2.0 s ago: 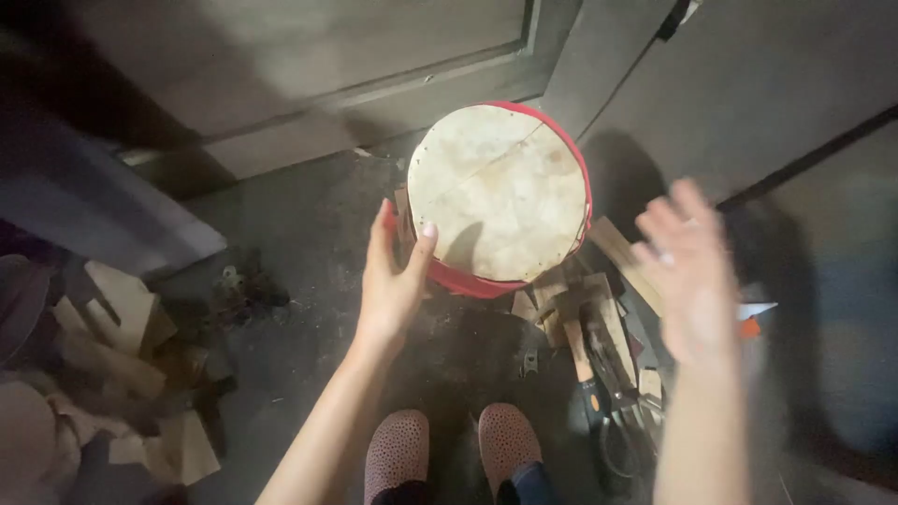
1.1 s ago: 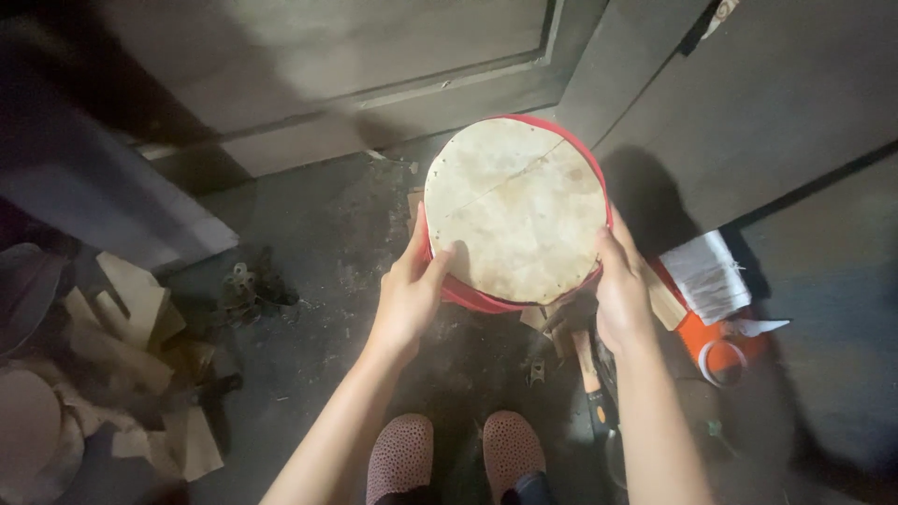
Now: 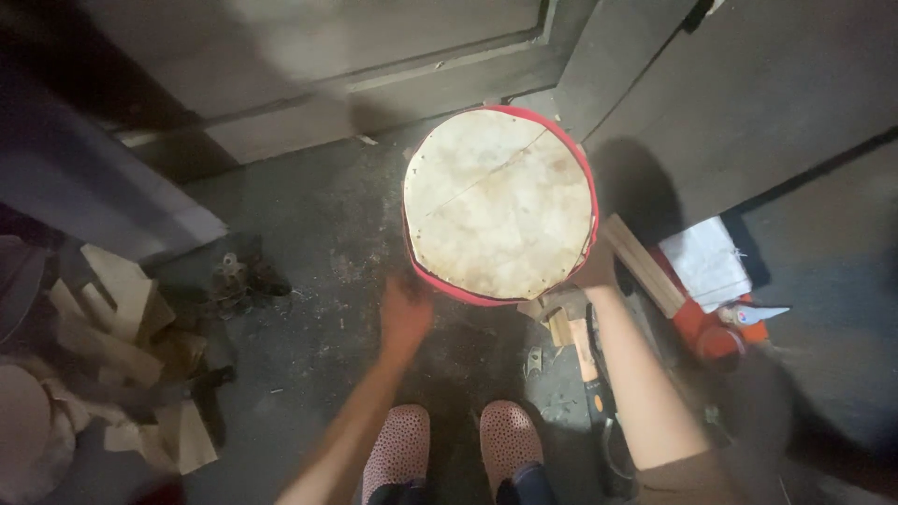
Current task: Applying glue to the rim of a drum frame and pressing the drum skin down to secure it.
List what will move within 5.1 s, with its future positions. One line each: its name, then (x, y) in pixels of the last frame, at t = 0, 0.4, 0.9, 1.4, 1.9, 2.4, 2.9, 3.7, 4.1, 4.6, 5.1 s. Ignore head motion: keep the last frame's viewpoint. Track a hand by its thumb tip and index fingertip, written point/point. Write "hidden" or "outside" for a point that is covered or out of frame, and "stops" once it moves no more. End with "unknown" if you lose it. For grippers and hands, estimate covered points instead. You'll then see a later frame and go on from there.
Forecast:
long thin perforated strip: hidden (404, 194) (396, 160) (454, 105) (440, 120) (439, 123) (436, 128) (433, 127) (436, 124) (439, 125) (422, 126)
left hand: (430, 281)/(404, 274) (428, 272)/(401, 266) (407, 249)/(384, 227) (409, 267)/(381, 226) (420, 270)/(392, 237) (427, 262)/(399, 238) (433, 260)/(405, 252) (436, 255)/(400, 220) (435, 251)/(400, 220) (442, 255)/(416, 223) (415, 248)/(395, 214)
right hand: (611, 220)/(614, 195) (603, 213)/(605, 189) (601, 196)/(605, 169) (611, 219)/(614, 175) (606, 258)/(606, 206) (602, 265)/(601, 222) (596, 267)/(602, 232) (598, 200)/(607, 225) (602, 196)/(596, 205) (580, 214)/(572, 220) (561, 228)/(547, 235)

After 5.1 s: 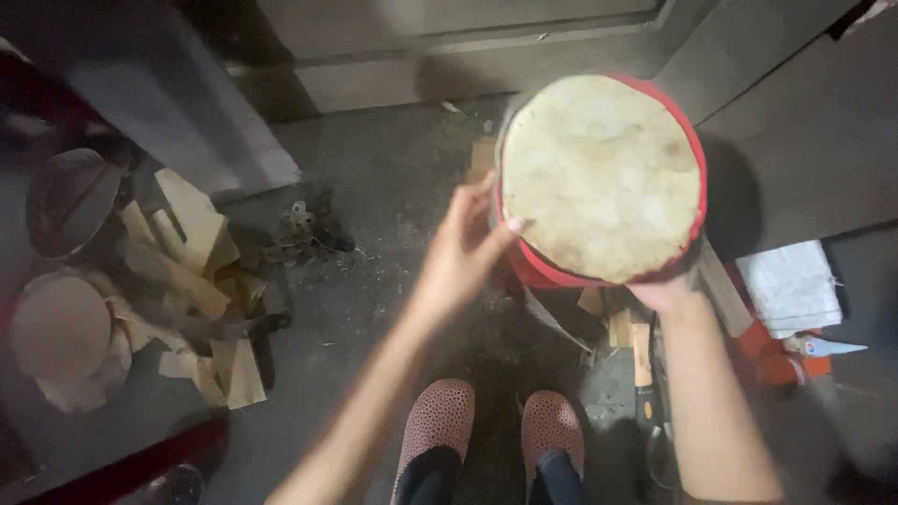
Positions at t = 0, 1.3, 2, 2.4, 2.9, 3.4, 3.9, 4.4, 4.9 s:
red drum with cream skin head: (602, 180) (507, 147) (518, 338) (492, 285) stops
long thin perforated strip: (526, 95) (473, 8) (504, 213) (485, 178) (471, 199) stops
left hand: (523, 221)/(500, 183) (428, 202)/(409, 160) (439, 357)/(415, 312) (419, 310)/(406, 275) (413, 319)/(390, 295) (419, 334)/(392, 302) (424, 349)/(388, 304) (429, 347)/(396, 308) (442, 347)/(399, 299)
right hand: (640, 226)/(619, 231) (610, 146)/(593, 136) (586, 335)/(593, 305) (572, 293)/(576, 278) (587, 307)/(594, 290) (587, 318)/(605, 279) (592, 314)/(605, 283) (589, 315)/(600, 274) (583, 323)/(586, 280)

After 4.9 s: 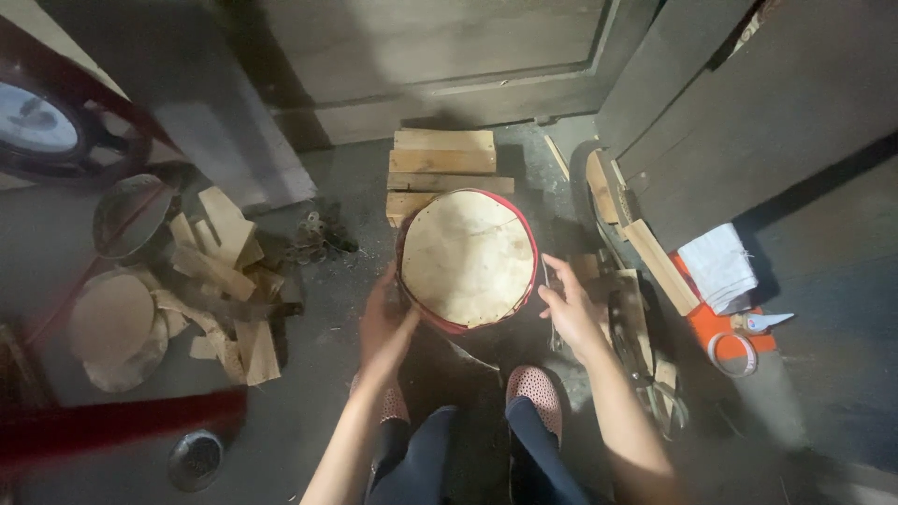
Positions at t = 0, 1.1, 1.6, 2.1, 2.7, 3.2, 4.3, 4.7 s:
left hand: (424, 292)/(393, 266) (405, 301)/(393, 281) (429, 330)/(400, 293) (438, 342)/(419, 292) (434, 327)/(453, 300) (450, 324)/(470, 302) (447, 325)/(468, 299) (494, 338)/(486, 281)
right hand: (543, 291)/(545, 258) (539, 266)/(538, 238) (538, 304)/(539, 240) (544, 310)/(534, 292) (543, 328)/(522, 322) (510, 354)/(522, 316) (508, 336)/(513, 325) (511, 328)/(517, 323)

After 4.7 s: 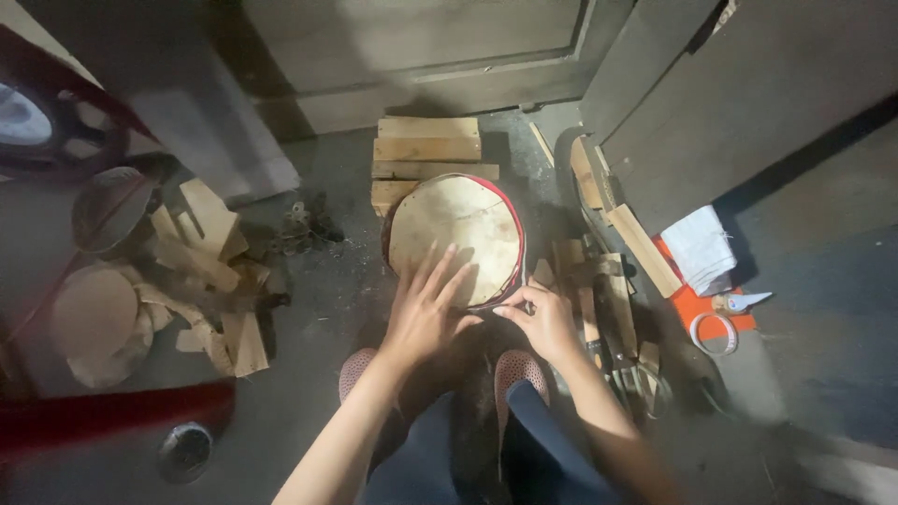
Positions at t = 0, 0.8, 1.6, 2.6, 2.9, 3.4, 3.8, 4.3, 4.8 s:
left hand: (483, 322)/(474, 265) (490, 314)/(493, 265) (493, 319)/(488, 268) (502, 318)/(487, 265) (502, 317)/(487, 265) (502, 314)/(488, 263) (502, 314)/(488, 263) (494, 317)/(486, 269) (493, 319)/(485, 268)
right hand: (499, 312)/(505, 308) (539, 294)/(541, 270) (590, 246)/(579, 224) (602, 148)/(591, 127) (591, 170)/(579, 162) (593, 135)/(578, 124) (596, 153)/(577, 146) (586, 263)/(580, 251) (556, 297)/(550, 273)

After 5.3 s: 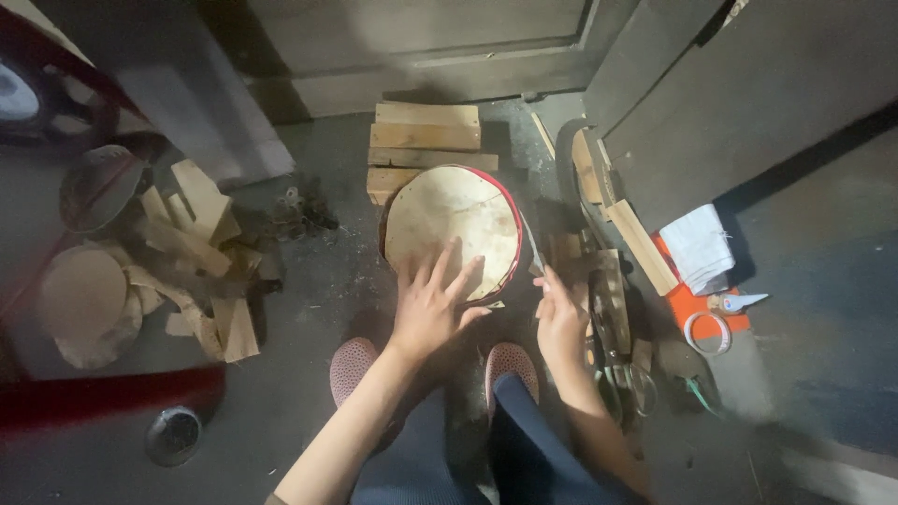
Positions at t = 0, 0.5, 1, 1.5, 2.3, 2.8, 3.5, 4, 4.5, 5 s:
left hand: (487, 314)/(479, 259) (488, 308)/(480, 258) (486, 302)/(481, 257) (488, 299)/(482, 256) (492, 295)/(481, 253) (497, 313)/(483, 253) (482, 299)/(484, 253) (485, 301)/(482, 251) (403, 214)/(386, 217) (392, 200)/(391, 191)
right hand: (552, 294)/(546, 269) (526, 299)/(524, 278) (507, 308)/(511, 305) (502, 308)/(506, 311) (495, 310)/(492, 310) (493, 335)/(492, 291) (484, 322)/(527, 259) (459, 303)/(522, 256) (422, 300)/(522, 252) (428, 299)/(521, 251)

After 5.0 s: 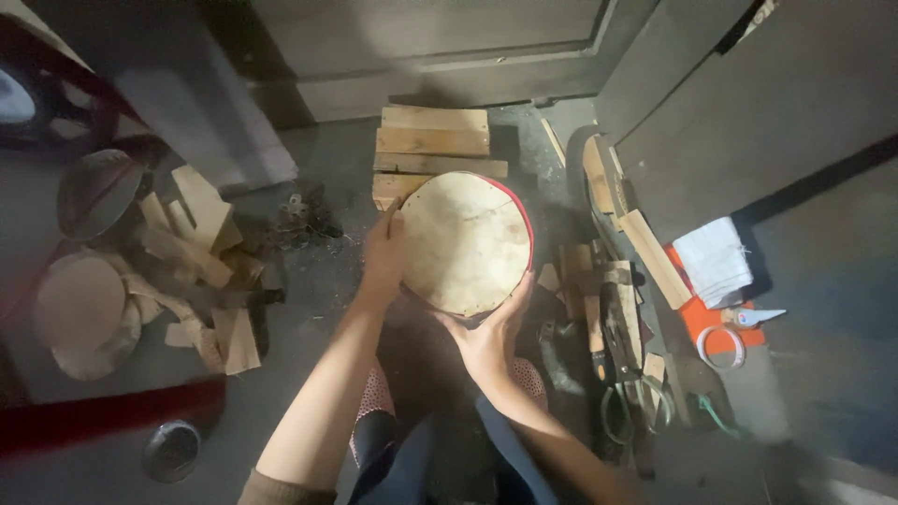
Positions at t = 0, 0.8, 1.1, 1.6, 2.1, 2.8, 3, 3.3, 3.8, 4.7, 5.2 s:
left hand: (398, 213)/(396, 203) (442, 319)/(403, 221) (429, 321)/(440, 249) (448, 317)/(477, 290) (466, 327)/(495, 314) (492, 307)/(523, 303) (488, 306)/(532, 312) (481, 307)/(524, 303) (492, 306)/(521, 301) (489, 300)/(522, 299) (491, 302)/(529, 301)
right hand: (434, 316)/(532, 269) (437, 319)/(534, 273) (439, 317)/(536, 271) (444, 325)/(532, 278) (449, 320)/(520, 278) (530, 310)/(538, 273) (541, 315)/(543, 285) (559, 310)/(555, 294) (531, 317)/(528, 318) (510, 320)/(516, 312) (505, 324)/(512, 305)

